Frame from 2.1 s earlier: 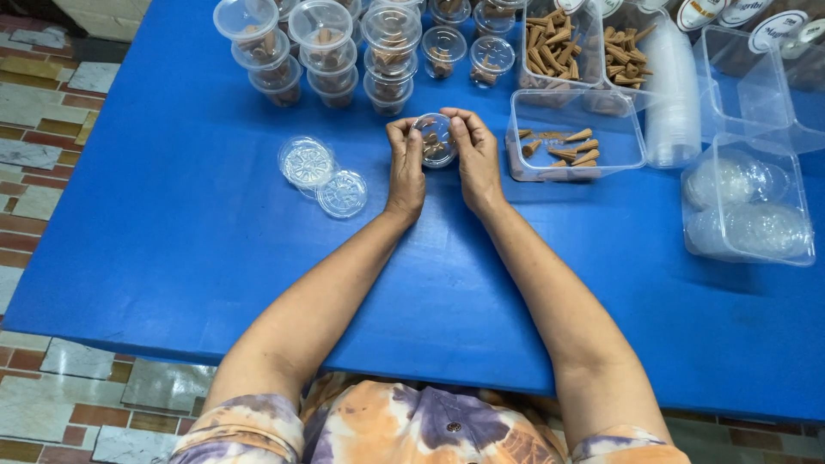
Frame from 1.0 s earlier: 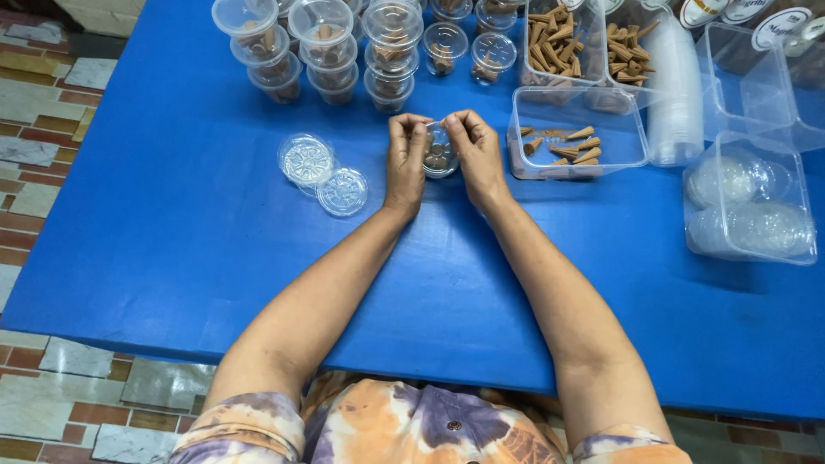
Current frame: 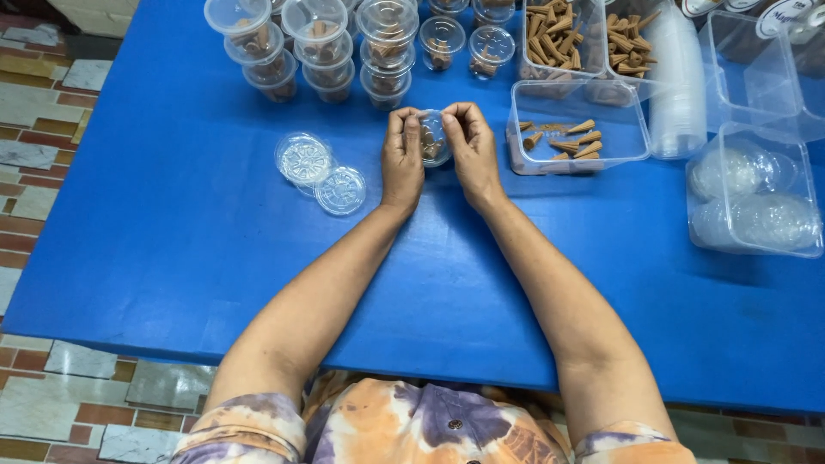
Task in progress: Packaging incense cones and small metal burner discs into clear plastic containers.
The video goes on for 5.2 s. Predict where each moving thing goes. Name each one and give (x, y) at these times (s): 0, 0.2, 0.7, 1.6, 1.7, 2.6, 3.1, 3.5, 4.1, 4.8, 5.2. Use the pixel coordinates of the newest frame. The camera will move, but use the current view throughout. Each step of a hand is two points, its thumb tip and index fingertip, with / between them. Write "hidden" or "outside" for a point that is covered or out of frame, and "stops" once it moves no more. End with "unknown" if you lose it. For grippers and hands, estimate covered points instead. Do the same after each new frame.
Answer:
clear lidded cup of incense cones: (433, 138) (433, 139) (431, 144) (430, 139) (431, 140) (429, 144) (422, 138) (418, 136) (425, 124) (429, 120) (433, 123)
left hand: (412, 116)/(424, 116) (415, 117)/(425, 118) (411, 116)/(424, 123) (416, 116)/(418, 119) (420, 116)/(420, 120) (412, 115)/(420, 123) (396, 114)/(409, 107) (389, 112)/(408, 108) (404, 115)/(408, 102) (410, 115)/(413, 95) (409, 115)/(416, 101)
right hand: (446, 114)/(441, 115) (445, 115)/(441, 117) (447, 125)/(443, 126) (449, 121)/(446, 122) (451, 123)/(449, 122) (447, 129)/(443, 135) (441, 117)/(442, 117) (438, 125)/(432, 112) (433, 143)/(439, 93) (435, 141)/(443, 89) (431, 149)/(441, 94)

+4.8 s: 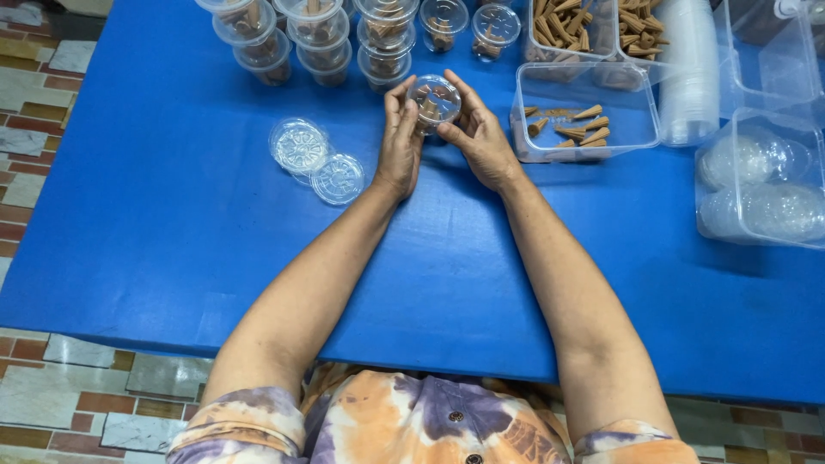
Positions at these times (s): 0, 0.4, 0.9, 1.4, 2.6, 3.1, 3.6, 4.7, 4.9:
clear lidded cup of incense cones: (432, 104) (436, 107) (431, 108) (433, 113) (452, 87) outside outside stops
left hand: (412, 100)/(415, 78) (411, 99)/(418, 84) (408, 99)/(416, 76) (433, 110)/(422, 82) (432, 108)/(411, 84) (446, 121)/(429, 93) (448, 122)/(432, 92) (462, 142)/(468, 135) (463, 140)/(468, 132)
right hand: (438, 127)/(446, 71) (434, 135)/(445, 76) (422, 136)/(445, 76) (458, 101)/(434, 94) (437, 106)/(471, 61) (435, 12)/outside (425, 5)/outside (468, 137)/(453, 113) (470, 135)/(456, 111)

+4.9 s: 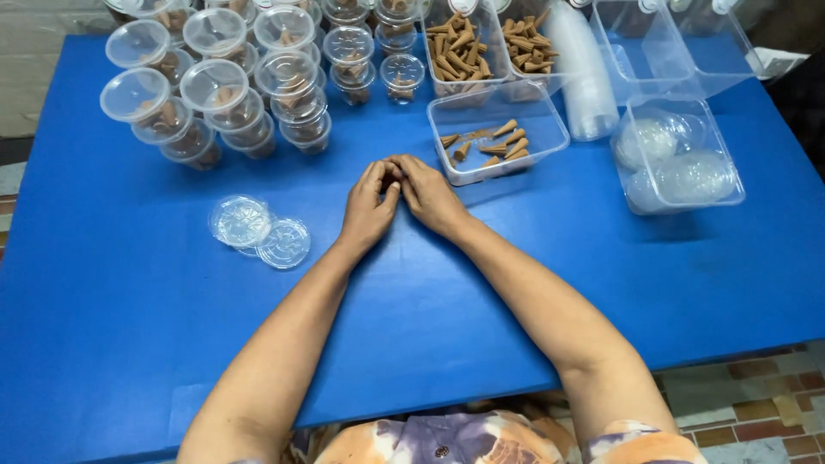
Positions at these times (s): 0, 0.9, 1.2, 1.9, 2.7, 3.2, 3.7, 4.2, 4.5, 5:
small clear plastic cup: hidden hidden hidden hidden (611, 112) (410, 184) (396, 176) (402, 178) stops
left hand: (397, 182)/(400, 174) (397, 187)/(404, 181) (398, 187)/(405, 181) (400, 186)/(407, 180) (403, 187)/(405, 174) (434, 205)/(389, 154) (408, 200)/(384, 152) (404, 204)/(388, 157) (408, 209)/(393, 158) (418, 204)/(381, 160)
right hand: (402, 177)/(382, 159) (556, 106)/(540, 99) (625, 113)/(613, 104) (613, 106)/(604, 109) (637, 103)/(623, 87) (422, 154)/(407, 140) (387, 199)/(397, 197) (391, 196)/(390, 188) (391, 198)/(394, 192) (423, 152)/(428, 142)

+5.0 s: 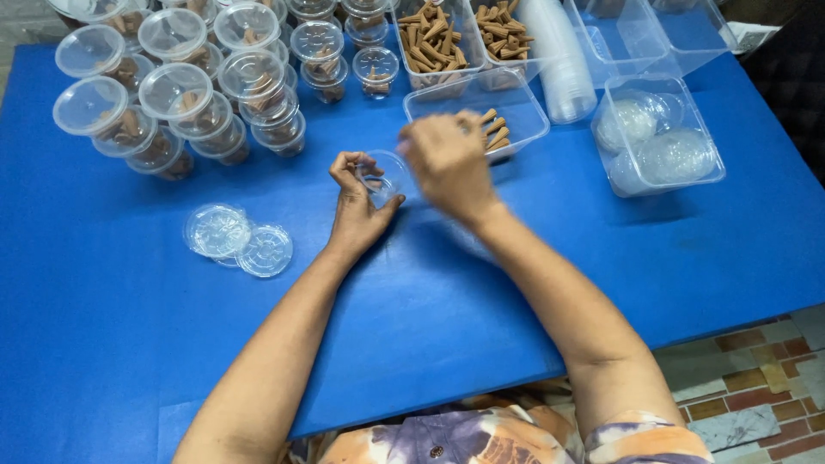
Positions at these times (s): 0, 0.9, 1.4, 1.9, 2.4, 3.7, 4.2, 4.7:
brown incense cone: hidden hidden (462, 122) (397, 163) hidden (387, 184) stops
left hand: (400, 199)/(359, 157) (403, 197)/(368, 152) (408, 199)/(376, 155) stops
right hand: (399, 146)/(404, 136) (451, 115)/(467, 154) (462, 115)/(472, 126) (406, 171)/(398, 167) (400, 188)/(390, 188) (436, 134)/(458, 163) (436, 140)/(457, 162) (436, 147)/(455, 165)

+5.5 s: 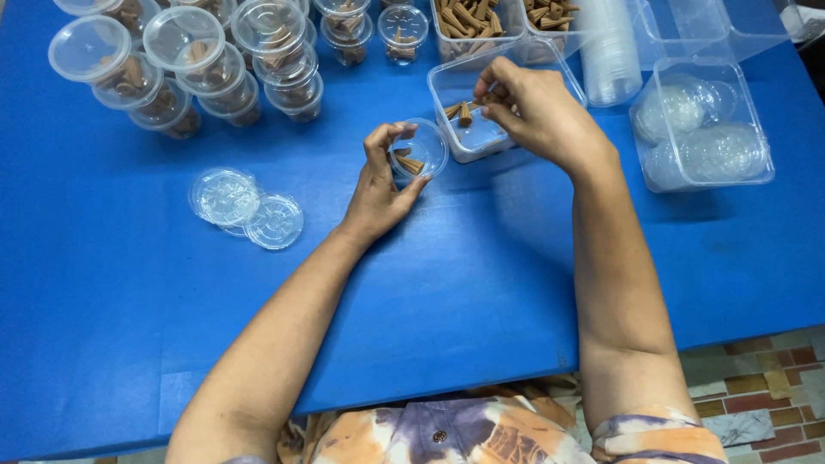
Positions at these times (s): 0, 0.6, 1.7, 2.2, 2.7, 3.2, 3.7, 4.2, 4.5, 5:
brown incense cone: (478, 103) (410, 154) (415, 152) (414, 151) (416, 151) (415, 150) (409, 150) hidden hidden hidden
brown incense cone: hidden hidden hidden hidden hidden (488, 100) (451, 103) (405, 144) (407, 147) (412, 147)
right hand: (484, 110)/(480, 100) (420, 155)/(414, 150) (459, 116)/(481, 146) (456, 119)/(487, 147) (465, 130)/(485, 144) (490, 121)/(490, 122) (463, 113)/(462, 104) (417, 147)/(422, 149) (428, 155)/(424, 155) (461, 108)/(453, 104)

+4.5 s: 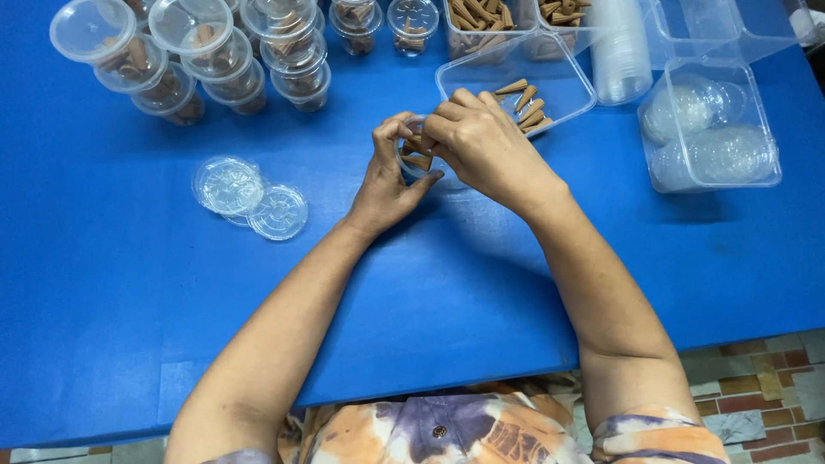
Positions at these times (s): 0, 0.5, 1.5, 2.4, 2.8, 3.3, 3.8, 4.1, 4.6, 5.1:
brown incense cone: hidden hidden (470, 106) (440, 132) (424, 146) (425, 144) (420, 139) hidden hidden hidden
left hand: (440, 169)/(411, 135) (434, 167)/(405, 131) (442, 170)/(406, 126) (443, 176)/(409, 127) (444, 176)/(409, 126) (443, 173)/(406, 124) (439, 165)/(404, 119) (429, 158)/(395, 116) (397, 169)/(361, 156) (434, 153)/(395, 113)
right hand: (437, 148)/(434, 148) (473, 101)/(466, 97) (477, 108)/(472, 103) (436, 150)/(417, 145) (436, 141)/(427, 141) (493, 79)/(492, 72) (515, 91)/(509, 84) (515, 79)/(505, 67) (318, 231)/(296, 228) (299, 222)/(295, 215)

